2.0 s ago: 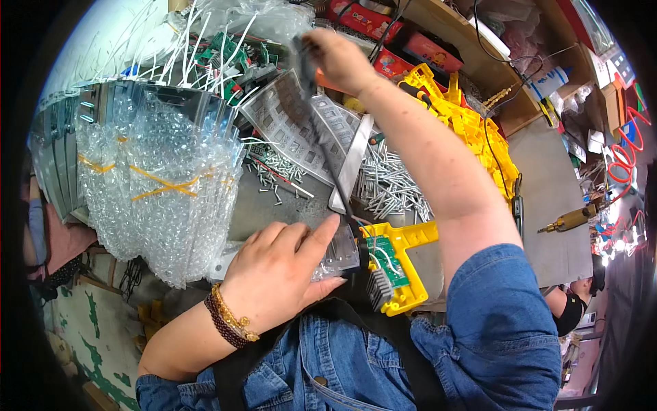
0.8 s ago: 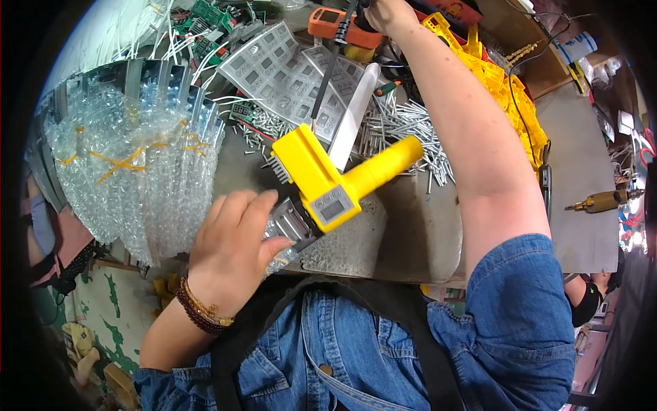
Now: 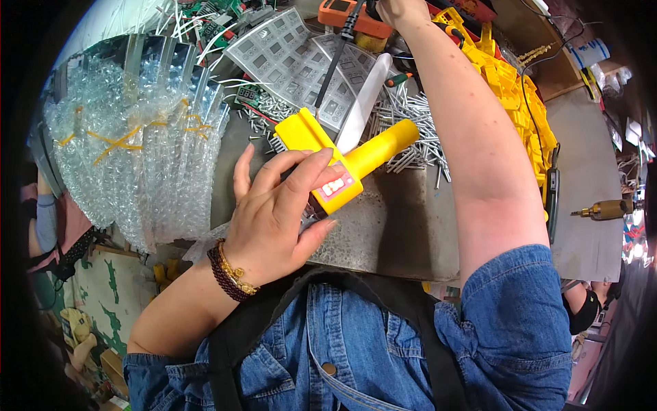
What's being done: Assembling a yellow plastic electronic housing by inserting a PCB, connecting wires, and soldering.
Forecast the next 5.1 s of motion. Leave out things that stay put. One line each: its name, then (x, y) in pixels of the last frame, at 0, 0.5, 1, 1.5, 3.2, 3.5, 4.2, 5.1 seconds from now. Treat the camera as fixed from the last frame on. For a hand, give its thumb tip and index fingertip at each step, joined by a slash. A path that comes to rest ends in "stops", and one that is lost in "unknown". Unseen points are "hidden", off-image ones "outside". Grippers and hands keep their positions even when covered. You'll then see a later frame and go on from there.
yellow housing with circuit board and wrapped blade: (331, 177) (326, 177) (328, 179) (323, 170) (325, 171) (328, 173) (384, 234) (360, 226)
black power cord: (350, 26) (345, 26) (346, 26) (353, 33) (353, 25) (380, 21) (483, 233) (448, 242)
left hand: (321, 226)/(324, 152) (319, 232)/(317, 148) (319, 235)/(317, 150) (323, 237)/(327, 154) (314, 229)/(327, 171) (301, 234)/(297, 163) (324, 222)/(373, 207) (346, 223)/(341, 202)
right hand: outside outside outside (377, 3)/outside outside outside (542, 242)/(548, 231) (486, 261)/(484, 236)

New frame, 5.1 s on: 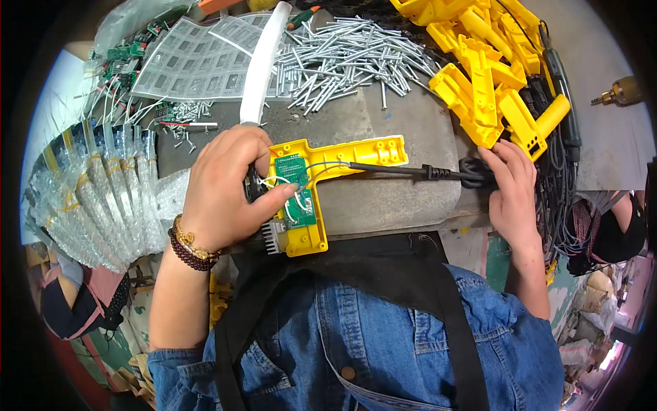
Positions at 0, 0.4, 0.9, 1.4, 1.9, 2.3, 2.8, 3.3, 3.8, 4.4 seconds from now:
yellow housing with circuit board and wrapped blade: (296, 185) (301, 185) (299, 184) (298, 182) (297, 182) (297, 180) (298, 178) (284, 161) stops
black power cord: (441, 173) (434, 155) (442, 148) (403, 143) (403, 148) (403, 151) (390, 155) (394, 160) (421, 153) (421, 153)
yellow housing cover half: hidden hidden hidden hidden hidden hidden hidden hidden (482, 62) (446, 81)
left hand: (282, 187)/(258, 168) (282, 193)/(271, 171) (279, 186)/(269, 169) (285, 194)/(268, 173) (273, 191)/(264, 178) (275, 194)/(264, 175) (277, 198)/(274, 158) (331, 249)/(363, 175) (348, 248)/(370, 174) (355, 241)/(365, 175)
right hand: (501, 187)/(488, 154) (441, 169)/(439, 151) (449, 159)/(447, 139) (422, 154)/(412, 138) (421, 156)/(413, 141) (421, 156)/(413, 140) (423, 159)/(411, 146) (451, 157)/(452, 138) (478, 76)/(496, 66) (332, 142)/(325, 115)

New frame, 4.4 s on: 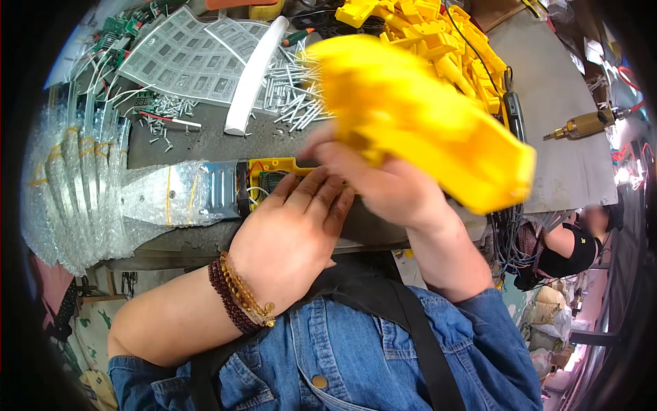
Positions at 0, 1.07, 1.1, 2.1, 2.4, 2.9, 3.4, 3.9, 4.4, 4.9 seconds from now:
yellow housing with circuit board and wrapped blade: (267, 178) (269, 181) (270, 182) (259, 247) (262, 241) (254, 224) (254, 224) (254, 224) (254, 224) (258, 210)
yellow housing cover half: (426, 118) (468, 158) (472, 161) (296, 211) (287, 175) (281, 198) (281, 198) (281, 198) (281, 198) (285, 212)
long silver screw: hidden hidden hidden hidden hidden hidden hidden hidden (319, 207) (311, 195)
left hand: (325, 257)/(339, 195) (328, 260)/(349, 191) (327, 260)/(348, 192) (267, 267)/(276, 187) (261, 246)/(279, 186) (283, 164)/(274, 156) (274, 148)/(265, 144) (290, 124)/(277, 111) (273, 110)/(265, 97) (309, 153)/(329, 120)
right hand: (321, 161)/(315, 135) (439, 167)/(404, 124) (435, 172)/(404, 128) (303, 269)/(257, 233) (290, 261)/(273, 257) (289, 291)/(330, 285) (314, 113)/(311, 109) (326, 112)/(322, 105) (341, 204)/(341, 190) (341, 214)/(338, 206)

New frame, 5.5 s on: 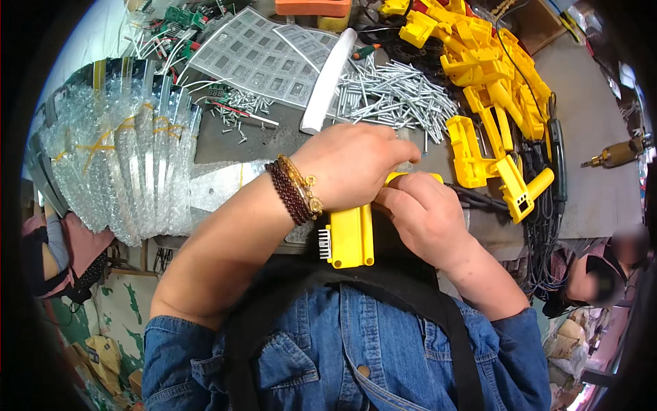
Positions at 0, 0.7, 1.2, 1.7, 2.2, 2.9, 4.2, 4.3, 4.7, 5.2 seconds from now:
yellow housing with circuit board and wrapped blade: (324, 236) (339, 239) (320, 188) (320, 188) (320, 188) (320, 188) (326, 196) (323, 196) (322, 203) (313, 187)
yellow housing cover half: (351, 221) (363, 230) (349, 197) (349, 197) (349, 197) (349, 197) (353, 196) (350, 196) (349, 200) (343, 198)
grey label sheets: (262, 57) (254, 51) (316, 14) (286, 16) (296, 15) (264, 59) stops
long white strip: (327, 80) (327, 80) (362, 95) (346, 80) stops
left hand: (390, 167)/(408, 156) (385, 179)/(386, 171) (282, 139)/(273, 121) (255, 122)/(241, 109) (234, 118)/(232, 108) (342, 281)/(334, 259) (333, 153)/(327, 149) (342, 152)/(332, 148) (335, 150)/(326, 149) (264, 109)/(250, 105)
right hand: (390, 207)/(382, 195) (291, 103)/(286, 83) (345, 50)/(345, 45) (279, 108)/(255, 74) (264, 88)/(263, 74) (303, 104)/(294, 93) (299, 103)/(291, 95) (308, 99)/(301, 91) (442, 194)/(439, 185) (432, 202)/(429, 190)

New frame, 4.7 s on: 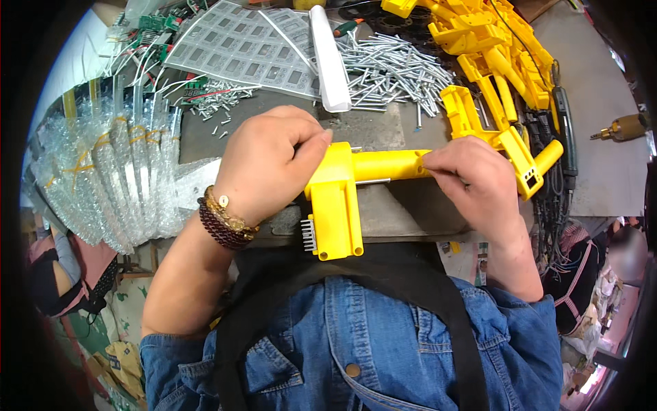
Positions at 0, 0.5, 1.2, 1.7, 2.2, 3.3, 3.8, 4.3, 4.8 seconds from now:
yellow housing with circuit board and wrapped blade: (306, 190) (294, 175) (298, 219) (299, 222) (301, 225) (295, 160) (302, 158) (348, 206) (350, 210)
yellow housing cover half: (335, 185) (328, 183) (328, 198) (325, 202) (327, 207) (339, 241) (349, 234) (374, 192) (376, 193)
dark electric screwdriver: (566, 123) (566, 123) (566, 123) (569, 112) (570, 163) (546, 104) (536, 95) (537, 260) (502, 192)
left hand: (316, 133)/(308, 133) (245, 99)/(232, 97) (410, 141)/(400, 136) (415, 141)/(405, 138) (408, 159)/(410, 141) (390, 187)/(396, 156) (392, 180)/(391, 157) (392, 137)/(389, 128) (394, 137)/(385, 130)
right hand: (439, 172)/(434, 161) (428, 181)/(423, 168) (448, 184)/(445, 168) (568, 136)/(583, 127) (524, 197)/(531, 118) (529, 136)/(489, 45) (558, 152)/(499, 68) (498, 362)/(502, 246) (456, 281)/(448, 173)

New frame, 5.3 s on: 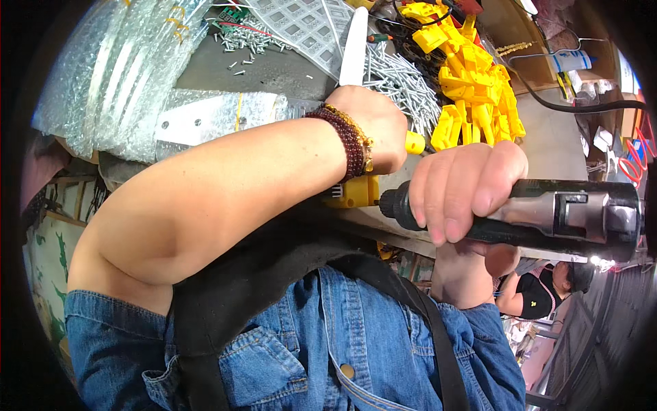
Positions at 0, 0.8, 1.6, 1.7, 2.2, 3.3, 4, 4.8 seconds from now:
yellow housing with circuit board and wrapped blade: (337, 193) (348, 194) (334, 191) (332, 190) (328, 189) (312, 165) (319, 171) (321, 169)
yellow housing cover half: (359, 190) (370, 186) (359, 177) (358, 177) (356, 181) (340, 180) (347, 183) (349, 181)
dark electric screwdriver: (513, 214) (499, 207) (515, 97) (512, 95) (509, 78) (453, 209) (442, 208) (440, 204)
long silver screw: (384, 178) (384, 178) (384, 178) (384, 178) (384, 178) (340, 195) hidden hidden
left hand: (382, 145)/(374, 139) (390, 148)/(380, 139) (346, 167)/(339, 142) (345, 168)/(338, 143) (341, 168)/(340, 140) (302, 187)/(333, 140) (302, 187)/(344, 139) (295, 186)/(349, 136)
right hand: (502, 263)/(493, 186) (498, 249)/(470, 225) (480, 161)/(462, 68) (487, 177)/(471, 68) (516, 173)/(448, 79) (490, 215)/(481, 194) (481, 221)/(476, 200) (481, 217)/(474, 183)

